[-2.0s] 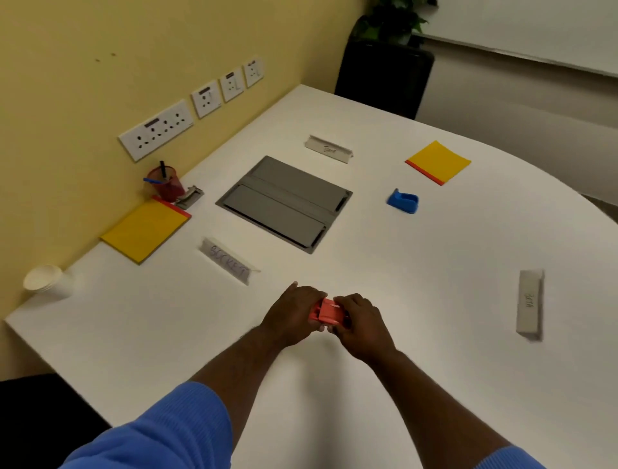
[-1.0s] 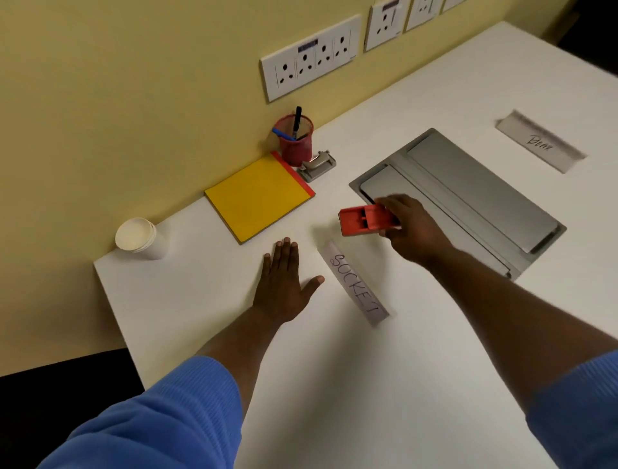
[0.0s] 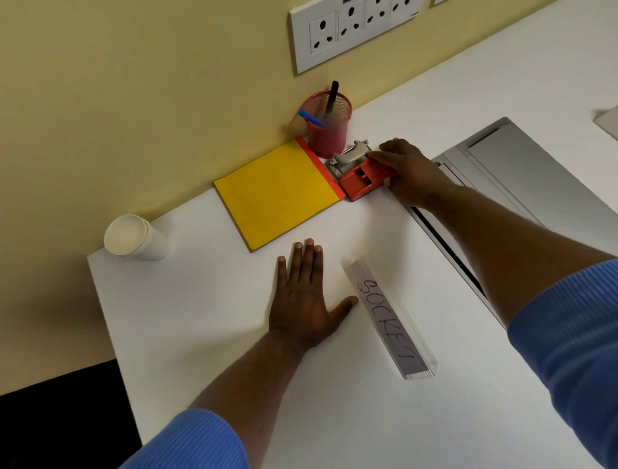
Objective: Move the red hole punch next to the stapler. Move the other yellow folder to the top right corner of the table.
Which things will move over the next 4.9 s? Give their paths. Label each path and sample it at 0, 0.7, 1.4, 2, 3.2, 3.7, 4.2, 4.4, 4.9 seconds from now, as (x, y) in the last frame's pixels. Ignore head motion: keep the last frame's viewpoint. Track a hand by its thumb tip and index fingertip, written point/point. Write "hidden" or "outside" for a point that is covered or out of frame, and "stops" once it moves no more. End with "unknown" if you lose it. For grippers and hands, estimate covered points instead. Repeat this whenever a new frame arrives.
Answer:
left hand: (352, 294)/(315, 246) (351, 296)/(313, 247) (364, 356)/(314, 286) outside unknown
right hand: (395, 181)/(375, 155) (405, 210)/(392, 167) (485, 381)/(512, 327) outside unknown

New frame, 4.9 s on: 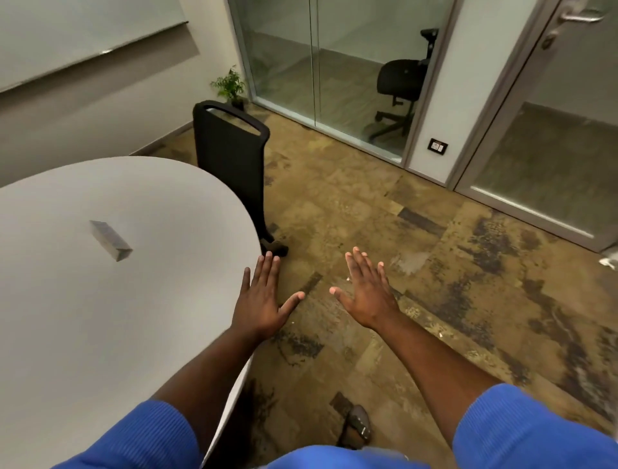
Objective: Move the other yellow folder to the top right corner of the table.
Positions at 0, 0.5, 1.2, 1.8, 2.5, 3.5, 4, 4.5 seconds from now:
left hand: (301, 288)/(276, 254) (341, 221)/(316, 198) (327, 119)/(305, 108) (292, 69)/(267, 64) (216, 58)/(192, 59) (110, 70)/(88, 77) (48, 89)/(26, 99) outside
right hand: (334, 285)/(351, 250) (351, 213)/(361, 187) (334, 113)/(337, 96) (293, 71)/(288, 63) (217, 55)/(207, 46) (108, 70)/(90, 69) (42, 86)/(21, 89) outside

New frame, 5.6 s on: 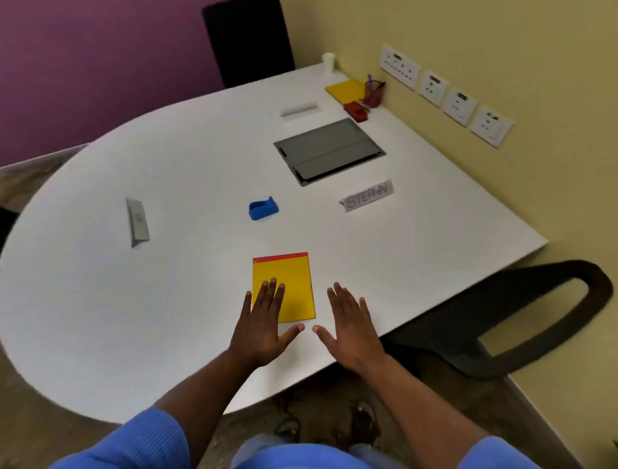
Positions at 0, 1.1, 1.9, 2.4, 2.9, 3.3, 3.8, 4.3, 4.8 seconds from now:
yellow folder with red edge: (284, 287) (283, 284) (281, 294) (294, 273) (383, 241) (424, 218) (450, 195) (459, 181) (435, 149)
left hand: (300, 323)/(279, 282) (268, 280)/(252, 281) (251, 288)/(252, 292) (266, 276)/(264, 273) (348, 257)/(334, 245) (386, 238)/(372, 222) (424, 216)/(410, 204) (436, 200)/(425, 188) (422, 163)/(406, 154)
right hand: (317, 322)/(333, 286) (289, 278)/(308, 260) (305, 273)/(311, 268) (326, 259)/(320, 247) (413, 222)/(409, 209) (461, 198)/(455, 185) (484, 172)/(473, 163) (486, 166)/(478, 158) (444, 141)/(448, 132)

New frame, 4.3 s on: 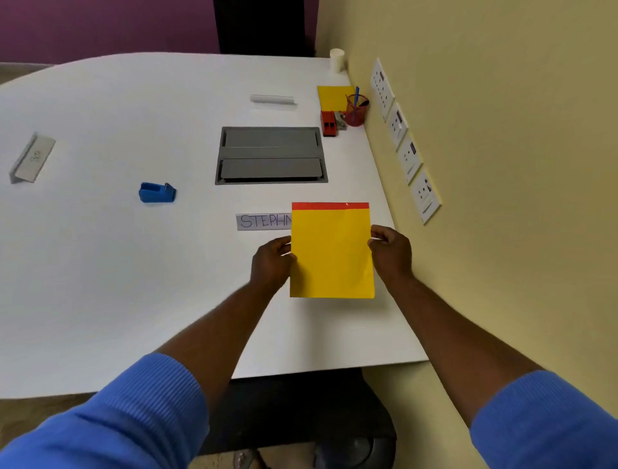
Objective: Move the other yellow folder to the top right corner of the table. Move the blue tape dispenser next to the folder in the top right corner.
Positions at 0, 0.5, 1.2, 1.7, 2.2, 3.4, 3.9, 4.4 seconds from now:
yellow folder with red edge: (331, 250) (361, 199) (355, 188) stops
left hand: (289, 261)/(290, 242) (336, 209)/(327, 192) (351, 198)/(333, 182) (351, 198)/(336, 183) (353, 226)/(335, 207) (212, 323)/(180, 278) (157, 301)/(138, 261) (93, 255)/(88, 215)
right hand: (371, 244)/(371, 230) (374, 193)/(388, 183) (357, 190)/(376, 177) (357, 185)/(365, 181) (358, 214)/(372, 202) (218, 314)/(246, 270) (160, 298)/(196, 260) (94, 256)/(144, 230)

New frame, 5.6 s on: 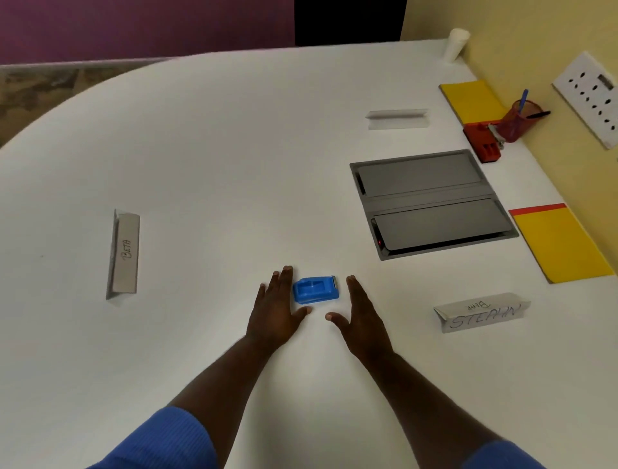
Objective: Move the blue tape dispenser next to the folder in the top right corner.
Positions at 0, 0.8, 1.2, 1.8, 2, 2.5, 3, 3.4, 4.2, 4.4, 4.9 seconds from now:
blue tape dispenser: (316, 289) (326, 313) (371, 350) (480, 375) (515, 352) (541, 265) (531, 228) (524, 198) (512, 188) stops
left hand: (309, 304)/(288, 267) (319, 322)/(312, 294) (362, 368)/(353, 324) (483, 400)/(466, 346) (518, 371)/(502, 321) (518, 272)/(510, 233) (510, 263)/(485, 228) stops
right hand: (329, 312)/(351, 279) (341, 330)/(352, 298) (386, 378)/(399, 337) (494, 402)/(509, 359) (528, 379)/(541, 341) (546, 282)/(567, 260) (528, 240)/(550, 230) (518, 206)/(541, 203) (505, 199)/(529, 195) (505, 209)/(530, 196) (511, 214)/(536, 201)

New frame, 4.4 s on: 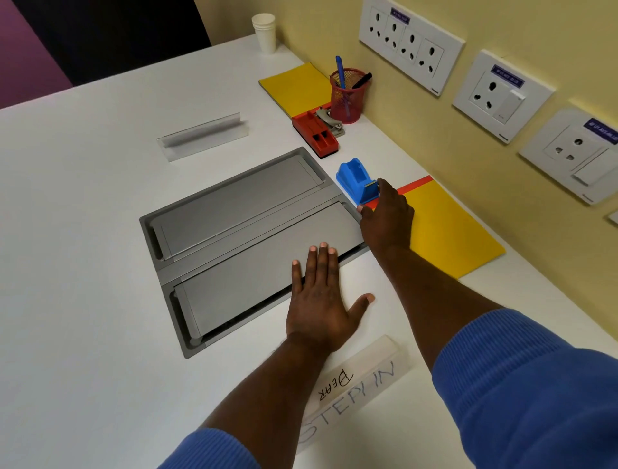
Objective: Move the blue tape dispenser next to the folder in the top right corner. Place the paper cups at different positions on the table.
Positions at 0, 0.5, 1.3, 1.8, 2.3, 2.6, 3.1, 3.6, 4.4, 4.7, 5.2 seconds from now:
left hand: (371, 292)/(331, 247) (370, 292)/(330, 247) (392, 423)/(331, 314) outside unknown
right hand: (360, 209)/(382, 183) (365, 214)/(388, 188) (428, 411)/(465, 343) outside unknown

